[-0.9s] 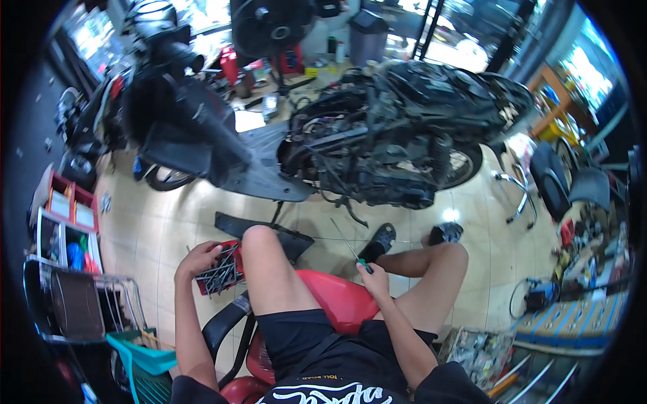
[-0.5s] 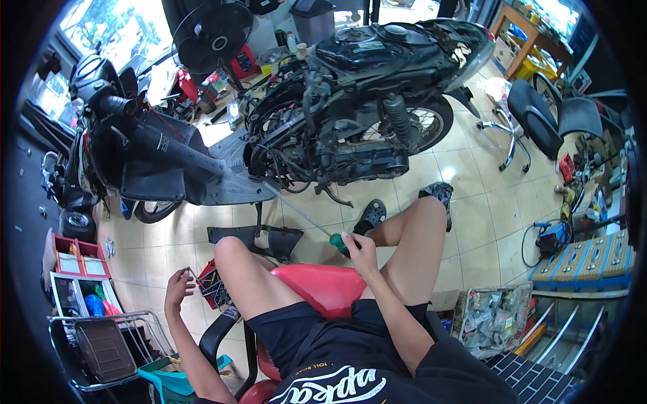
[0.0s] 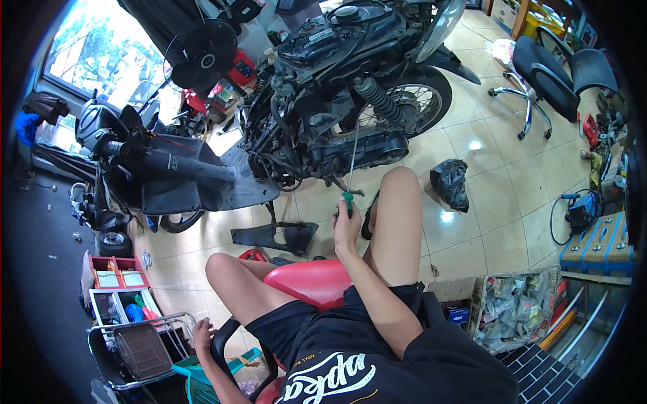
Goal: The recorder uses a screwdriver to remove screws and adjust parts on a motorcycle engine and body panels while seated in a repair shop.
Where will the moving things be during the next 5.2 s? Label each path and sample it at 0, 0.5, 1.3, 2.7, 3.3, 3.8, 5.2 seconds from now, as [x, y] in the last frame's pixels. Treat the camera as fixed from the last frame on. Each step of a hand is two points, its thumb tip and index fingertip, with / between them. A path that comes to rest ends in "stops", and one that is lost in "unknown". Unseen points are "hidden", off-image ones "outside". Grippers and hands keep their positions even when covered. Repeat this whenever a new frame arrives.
long screwdriver with green and black handle: [349, 192] [329, 194] [353, 208] [409, 169] [384, 203] [379, 206] [372, 206]
left hand: [204, 318]/[205, 318] [201, 319]/[201, 315] [218, 300]/[211, 294] [356, 189]/[358, 188] [361, 176]/[367, 180] [359, 160]/[367, 164] [321, 199]/[326, 198]
right hand: [342, 198]/[338, 208] [325, 202]/[319, 210] [360, 214]/[346, 220] [416, 174]/[424, 172] [385, 209]/[381, 212] [382, 212]/[383, 216] [376, 212]/[367, 220]

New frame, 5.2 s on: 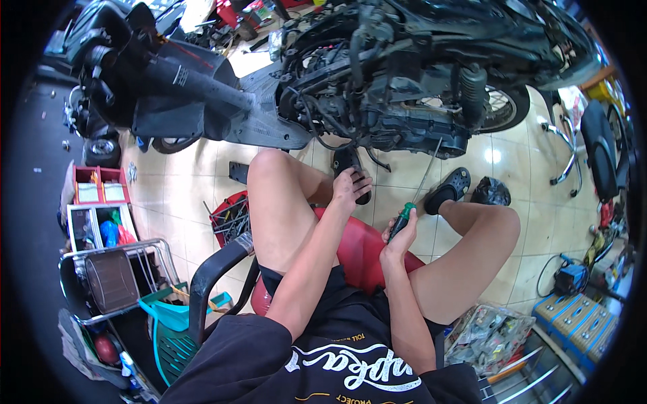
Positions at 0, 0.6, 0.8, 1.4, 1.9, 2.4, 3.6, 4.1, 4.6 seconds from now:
long screwdriver with green and black handle: [412, 202] [407, 195] [408, 194] [408, 196] [409, 198] [410, 200] [407, 195] [398, 195] [382, 208]
left hand: [353, 167]/[358, 167] [303, 149]/[312, 149] [298, 147]/[305, 148] [307, 148]/[309, 151] [292, 146]/[299, 146] [292, 149]/[298, 151] [320, 150]/[320, 153] [272, 151]/[260, 143] [223, 253]/[213, 256]
right hand: [415, 211]/[401, 214] [412, 201]/[397, 206] [414, 200]/[399, 205] [412, 200]/[399, 207] [413, 203]/[401, 209] [414, 206]/[400, 210] [413, 200]/[398, 205] [406, 193]/[390, 201] [390, 204]/[375, 213]

